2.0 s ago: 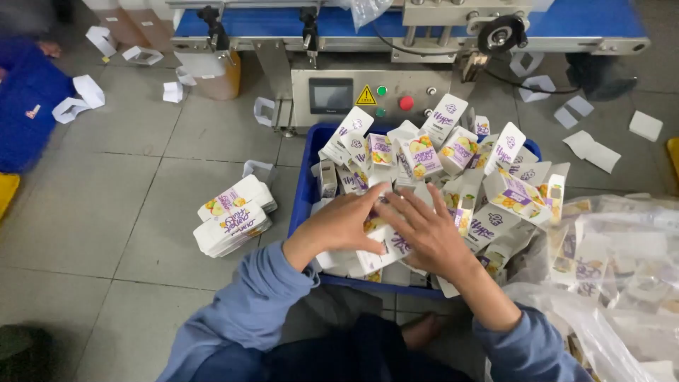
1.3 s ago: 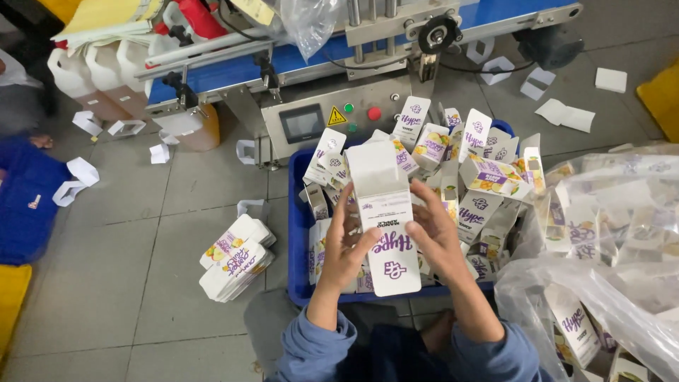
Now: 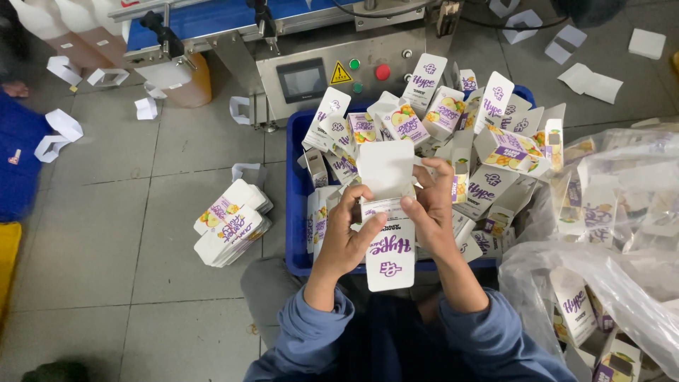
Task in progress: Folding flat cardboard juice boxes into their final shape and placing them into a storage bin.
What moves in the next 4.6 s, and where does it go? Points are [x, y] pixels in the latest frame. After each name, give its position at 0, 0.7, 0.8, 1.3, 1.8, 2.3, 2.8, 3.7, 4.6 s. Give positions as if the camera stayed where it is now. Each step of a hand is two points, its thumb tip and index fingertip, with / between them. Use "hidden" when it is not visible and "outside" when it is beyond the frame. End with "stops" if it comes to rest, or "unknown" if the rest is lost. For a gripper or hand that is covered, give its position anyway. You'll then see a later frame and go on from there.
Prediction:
white and purple juice box: [387, 221] [381, 210] [384, 208] [379, 213] [376, 216] [379, 221] [373, 217] [483, 202] [474, 217]
white and purple juice box: [320, 221] [320, 221] [320, 221] [320, 221] [320, 221] [320, 221] [320, 221] [330, 222] [343, 198]
left hand: [383, 217]/[373, 199] [396, 224]/[365, 177] [395, 225]/[368, 178] [392, 229]/[366, 184] [386, 235]/[358, 183] [380, 246]/[367, 185] [383, 242]/[359, 179] [332, 231]/[311, 218] [359, 222]/[324, 194]
right hand: [407, 199]/[427, 161] [394, 209]/[393, 196] [394, 203]/[391, 178] [394, 196]/[383, 180] [382, 209]/[374, 183] [377, 218]/[372, 186] [401, 214]/[416, 163] [458, 244]/[468, 222] [359, 222]/[363, 197]

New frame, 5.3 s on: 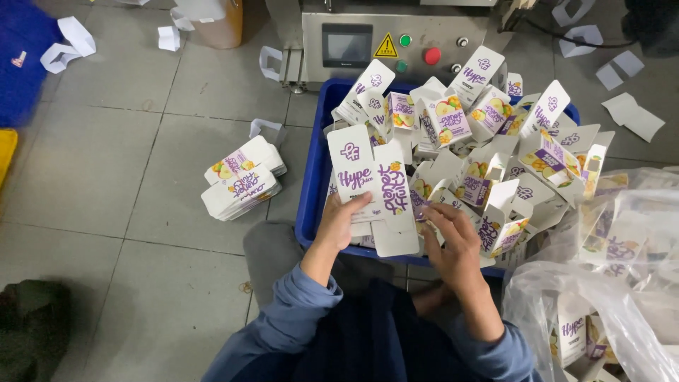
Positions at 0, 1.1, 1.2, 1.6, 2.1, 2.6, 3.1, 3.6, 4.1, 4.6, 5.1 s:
white and purple juice box: [371, 189] [397, 201] [403, 208] [415, 219] [416, 229] [410, 208] [413, 207] [411, 210] [413, 207] [416, 210] [387, 268]
left hand: [378, 188]/[372, 180] [397, 204]/[390, 168] [398, 210]/[399, 177] [410, 211]/[411, 173] [411, 214]/[414, 202] [432, 234]/[393, 159] [413, 235]/[396, 165] [413, 241]/[394, 164] [414, 242]/[388, 162] [414, 246]/[400, 168] [378, 294]/[388, 231]
right hand: [425, 222]/[424, 206] [388, 248]/[417, 191] [417, 228]/[446, 182] [426, 219]/[430, 185] [428, 213]/[441, 184] [410, 204]/[460, 184] [428, 187]/[422, 175] [428, 183]/[419, 169] [411, 209]/[412, 171] [409, 206]/[408, 176] [397, 267]/[391, 232]

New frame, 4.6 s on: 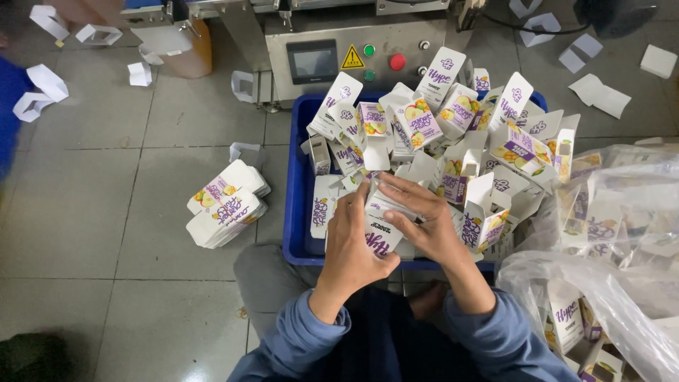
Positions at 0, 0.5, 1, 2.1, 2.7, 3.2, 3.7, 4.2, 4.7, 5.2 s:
white and purple juice box: [386, 218] [372, 276] [459, 148] [446, 158] stops
white and purple juice box: [326, 208] [326, 208] [332, 207] [322, 202] [326, 226] [332, 213] [338, 206] [379, 224] [381, 212] [385, 202]
left hand: [390, 253]/[367, 178] [366, 304]/[369, 239] [323, 226]/[312, 209] [321, 208]/[312, 205] [307, 245]/[333, 194] [350, 213]/[335, 210] [346, 214]/[340, 204] [333, 202]/[341, 176] [388, 247]/[357, 180] [402, 244]/[368, 184]
right hand: [380, 214]/[375, 184] [382, 274]/[373, 239] [437, 176]/[471, 161] [365, 244]/[363, 239] [359, 226]/[348, 221] [379, 225]/[374, 212] [387, 223]/[389, 201] [383, 225]/[388, 198] [382, 233]/[401, 181] [367, 223]/[436, 170]

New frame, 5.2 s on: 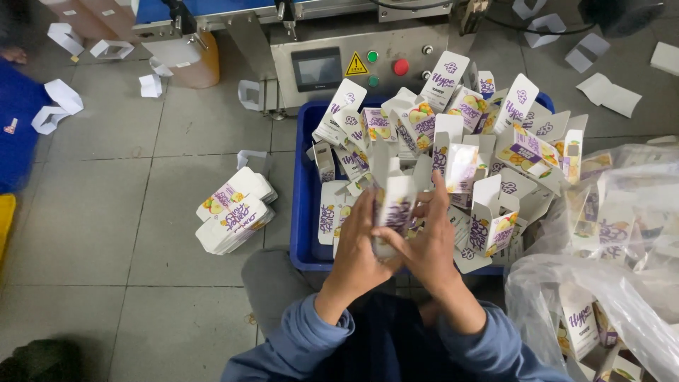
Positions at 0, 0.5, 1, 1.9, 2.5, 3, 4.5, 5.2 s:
white and purple juice box: [393, 207] [383, 212] [378, 240] [370, 234] [370, 223] [375, 225] [372, 234] [366, 238]
left hand: [411, 248]/[375, 189] [379, 248]/[345, 182] [379, 239]/[369, 227] [383, 248]/[361, 222] [396, 251]/[348, 195] [392, 248]/[362, 197] [385, 259]/[360, 202] [378, 265]/[356, 204]
right hand: [375, 228]/[443, 174] [394, 222]/[421, 174] [392, 235]/[399, 232] [382, 241]/[407, 203] [387, 225]/[397, 215] [390, 215]/[389, 196] [375, 233]/[373, 208] [379, 231]/[386, 191]

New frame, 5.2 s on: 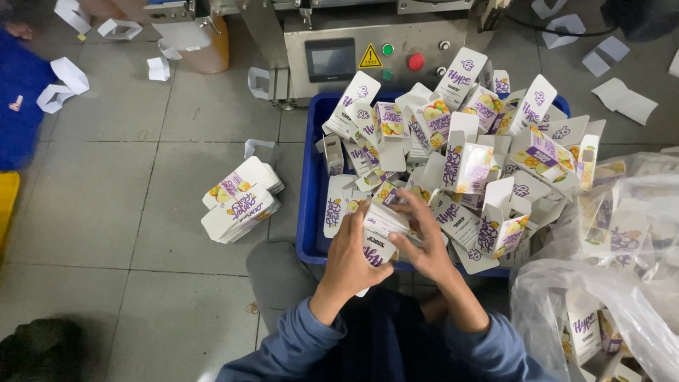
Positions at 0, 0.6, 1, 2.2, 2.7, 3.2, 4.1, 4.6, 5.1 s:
white and purple juice box: [381, 236] [455, 167] [414, 174] [345, 160] stops
white and purple juice box: [342, 205] [342, 205] [345, 207] [342, 206] [367, 219] [393, 208] [381, 195] [388, 197] [423, 185]
left hand: [387, 263]/[368, 200] [342, 237]/[323, 210] [341, 217]/[324, 204] [342, 220]/[332, 214] [372, 237]/[347, 234] [398, 221]/[382, 222] [390, 197]/[378, 198] [387, 201]/[364, 170] [395, 246]/[396, 179]
right hand: [390, 229]/[399, 188] [449, 200]/[476, 177] [419, 202]/[420, 187] [345, 194]/[352, 157] [398, 221]/[394, 221] [415, 221]/[413, 211] [410, 224]/[417, 209] [429, 220]/[422, 199] [404, 212]/[436, 183]

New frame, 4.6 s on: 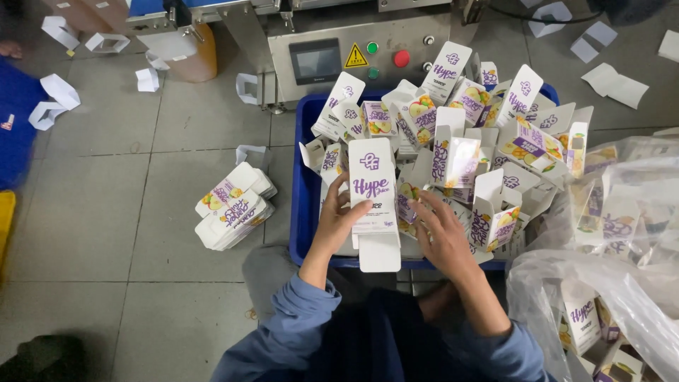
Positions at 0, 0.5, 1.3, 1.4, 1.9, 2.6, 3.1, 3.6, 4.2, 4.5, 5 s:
white and purple juice box: [373, 199] [403, 186] [391, 219] [391, 221] [391, 249] [388, 230] [400, 235] [391, 234] [385, 231] [375, 226] [369, 247]
left hand: [375, 203]/[351, 173] [380, 249]/[381, 180] [406, 236]/[368, 176] [407, 241]/[375, 180] [407, 256]/[381, 221] [412, 256]/[365, 191] [404, 259]/[382, 200] [398, 260]/[371, 195] [394, 258]/[366, 191] [392, 256]/[354, 189] [375, 277]/[351, 212]
right hand: [419, 219]/[410, 199] [394, 213]/[423, 182] [407, 223]/[417, 182] [409, 225]/[414, 187] [414, 238]/[420, 227] [408, 221]/[409, 211] [412, 210]/[407, 199] [406, 209]/[394, 197] [402, 209]/[388, 197] [373, 222]/[369, 195] [404, 242]/[388, 157]

